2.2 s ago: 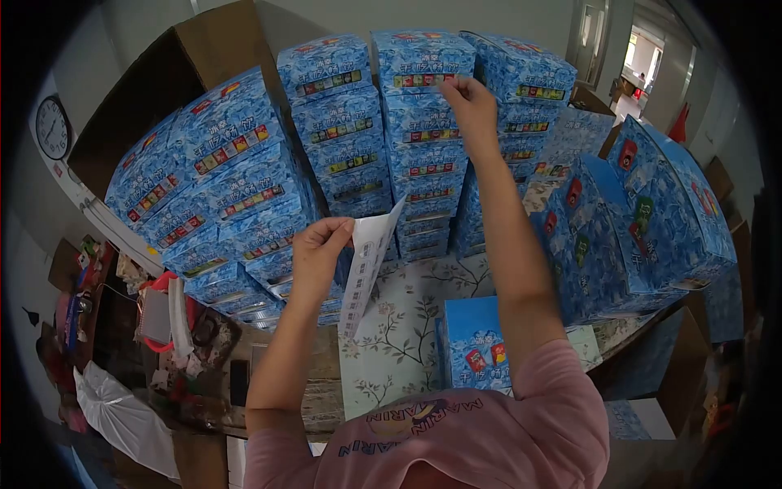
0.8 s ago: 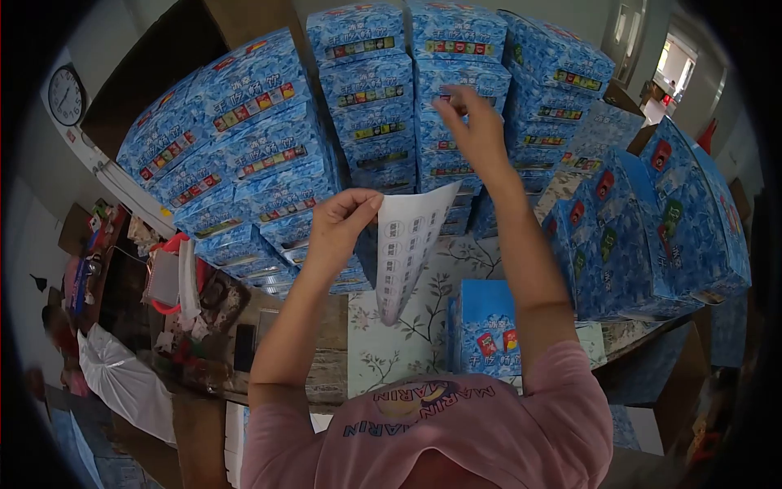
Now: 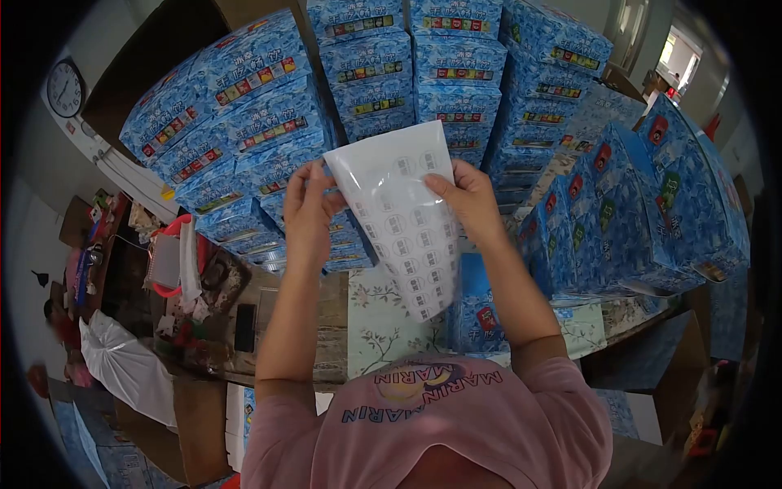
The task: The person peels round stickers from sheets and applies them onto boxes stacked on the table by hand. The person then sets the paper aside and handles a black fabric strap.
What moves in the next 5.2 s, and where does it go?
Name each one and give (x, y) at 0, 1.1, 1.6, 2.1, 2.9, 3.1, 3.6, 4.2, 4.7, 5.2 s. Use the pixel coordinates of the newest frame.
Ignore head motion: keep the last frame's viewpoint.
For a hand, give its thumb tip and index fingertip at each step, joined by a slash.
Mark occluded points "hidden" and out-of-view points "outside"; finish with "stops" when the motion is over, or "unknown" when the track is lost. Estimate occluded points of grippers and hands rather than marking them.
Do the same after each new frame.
white sheet of round stickers: (401, 214) (423, 210) (413, 275) (405, 245) (401, 247) (410, 234) (399, 234) (387, 243) (380, 249) (381, 248)
left hand: (324, 170)/(324, 159) (398, 189)/(393, 170) (425, 192)/(424, 189) (396, 177)/(395, 175) (399, 190)/(398, 188) (401, 182)/(400, 177) (390, 185)/(390, 180) unknown
right hand: (426, 185)/(421, 167) (441, 196)/(446, 185) (451, 191)/(445, 182) (449, 140)/(453, 139) (458, 98)/(467, 88) (433, 140)/(434, 138) (418, 180)/(411, 171) (361, 62)/(364, 62) (359, 56)/(362, 55) (372, 80)/(379, 77)

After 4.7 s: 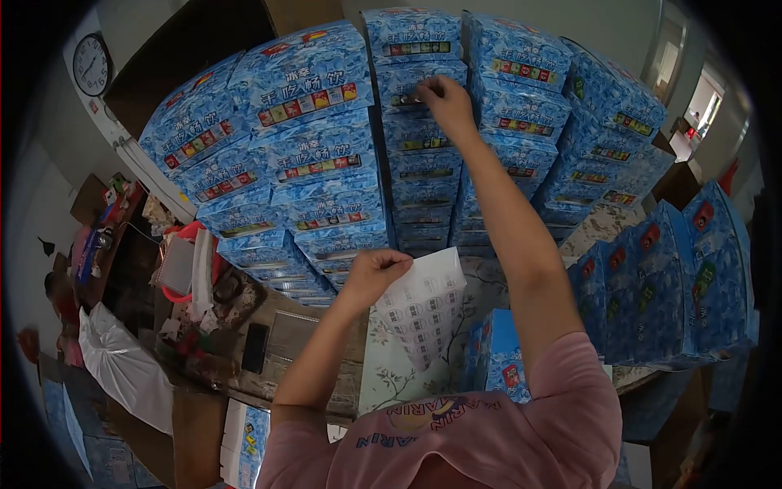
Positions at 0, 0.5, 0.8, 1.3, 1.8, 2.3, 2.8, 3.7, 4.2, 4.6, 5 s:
white sheet of round stickers: (422, 306) (422, 304) (419, 304) (467, 276) (466, 311) (480, 290) (478, 294) (467, 255) (462, 250) (459, 256) (497, 240)
left hand: (408, 264)/(410, 264) (410, 269)/(412, 269) (408, 270)/(410, 270) (434, 254)/(437, 247) (460, 265)/(460, 259) (459, 252)/(459, 247) (467, 258)/(468, 252) (477, 199)/(490, 169) (475, 207)/(494, 174) (476, 207)/(494, 171) (493, 211)/(503, 173)
right hand: (420, 89)/(422, 89) (429, 118)/(436, 115) (421, 127)/(426, 116) (492, 243)/(488, 238) (489, 267)/(486, 263) (521, 173)/(522, 174) (512, 132)/(514, 136) (516, 139)/(517, 141) (520, 177)/(517, 182) (517, 179)/(522, 178) (525, 188)/(531, 181)

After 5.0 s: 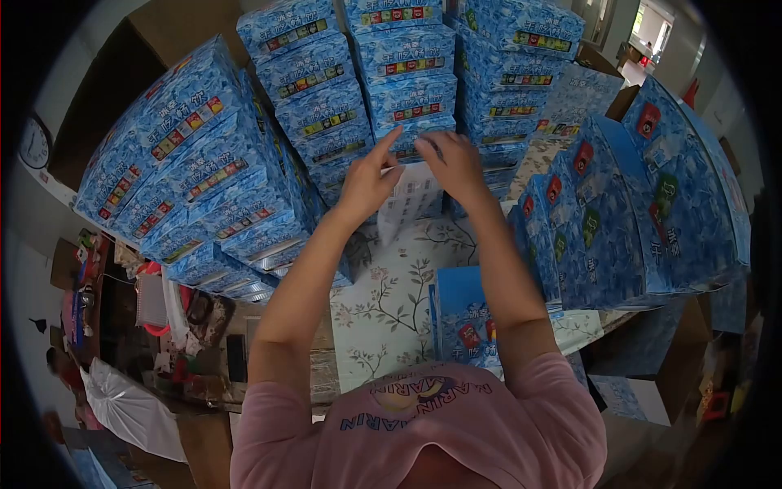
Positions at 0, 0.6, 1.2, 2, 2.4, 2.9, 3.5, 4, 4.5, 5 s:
white sheet of round stickers: (408, 199) (422, 224) (435, 231) (410, 243) (407, 248) (385, 193) (401, 217) (428, 272) (407, 286) (398, 327)
left hand: (398, 171)/(398, 129) (399, 170)/(404, 165) (394, 146)/(402, 155) (366, 184)/(373, 194) (368, 189)/(373, 196) (312, 149)/(327, 154) (382, 210)/(346, 149) (399, 228)/(394, 200) (398, 259)/(402, 240) (391, 255)/(392, 246)
right hand: (427, 138)/(435, 129) (418, 169)/(419, 160) (431, 152)/(430, 145) (551, 6)/(556, 12) (539, 5)/(543, 3) (426, 125)/(430, 104) (412, 192)/(419, 190) (449, 250)/(469, 193) (428, 250)/(428, 235) (423, 253)/(423, 244)

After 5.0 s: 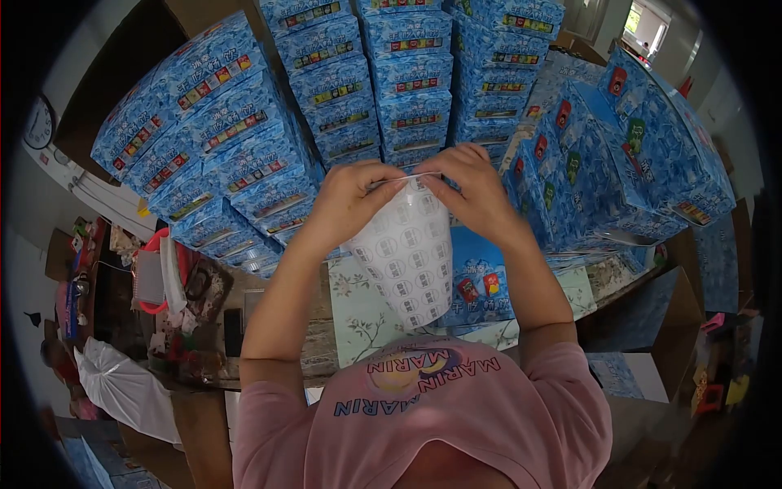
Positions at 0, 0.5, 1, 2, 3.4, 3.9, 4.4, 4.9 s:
white sheet of round stickers: (406, 253) (382, 267) (379, 248) (387, 248) (382, 252) (382, 219) (399, 247) (396, 224)
left hand: (400, 184)/(400, 180) (381, 187)/(383, 188) (363, 182)/(366, 186) (373, 197)/(374, 203) (370, 194)/(371, 200) (354, 181)/(355, 171) (365, 181)/(368, 180) (362, 182)/(366, 183)
right hand: (428, 181)/(428, 174) (408, 189)/(406, 182) (515, 24)/(514, 26) (523, 32)/(527, 37) (507, 29)/(531, 32) (394, 175)/(391, 171) (395, 184)/(386, 173) (510, 41)/(507, 44)

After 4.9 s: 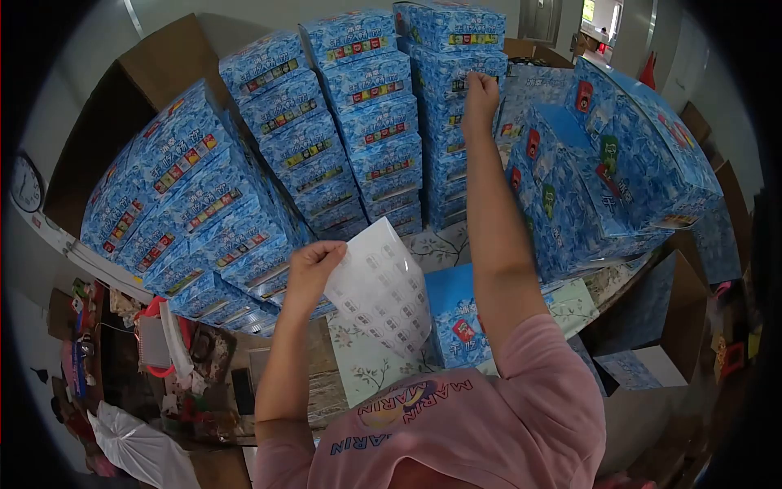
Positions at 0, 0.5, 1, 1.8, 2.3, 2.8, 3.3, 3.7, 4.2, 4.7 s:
white sheet of round stickers: (380, 287) (372, 299) (379, 300) (373, 312) (220, 405) (213, 373) stops
left hand: (342, 248)/(346, 247) (339, 260)/(343, 261) (348, 262)/(351, 263) (340, 280)/(342, 280) (215, 424)/(213, 423) (222, 393)/(219, 391) (237, 379)/(233, 377) (359, 474)/(360, 472) outside outside
right hand: (469, 72)/(467, 75) (488, 93)/(485, 95) (468, 91)/(470, 96) (474, 107)/(474, 120) (372, 266)/(376, 272) (404, 301)/(406, 307) (397, 348)/(401, 352) (455, 377)/(464, 377) (399, 408)/(409, 407) (355, 417)/(363, 416)

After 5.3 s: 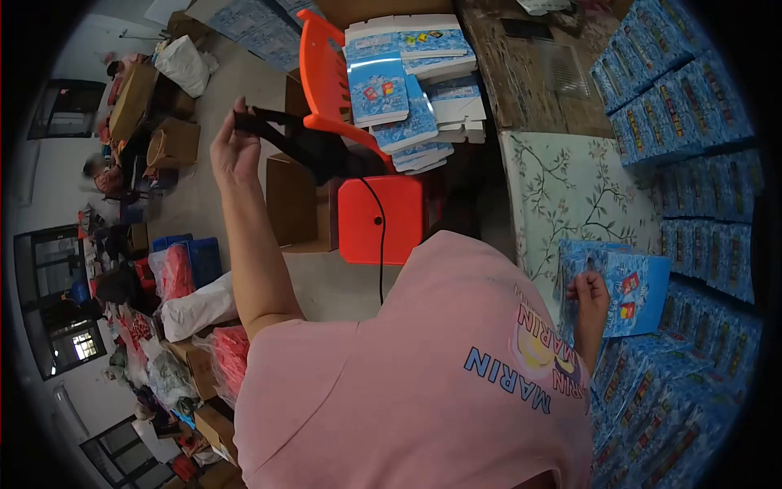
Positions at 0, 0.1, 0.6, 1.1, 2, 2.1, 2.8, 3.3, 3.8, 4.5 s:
black waist pouch with fabric strap: (320, 152) (301, 169) (338, 262) (324, 288) (443, 306) (435, 316) (450, 277) (447, 251) (475, 265) (440, 265)
left hand: (230, 116)/(234, 106) (204, 126)/(203, 110) (173, 196)/(223, 143) (142, 239)/(210, 169) outside/(478, 476) outside/(484, 471) (494, 326)/(512, 294) (466, 253)/(491, 201) (470, 255)/(487, 218) (368, 219)/(371, 186)
right hand: (581, 274)/(578, 279) (567, 286)/(563, 290) (554, 298)/(553, 301) (547, 306)/(547, 308) (465, 292)/(458, 270) (472, 318)/(458, 293) (522, 267)/(521, 239) (490, 242)/(498, 215) (495, 262)/(509, 233) (503, 240)/(512, 219)

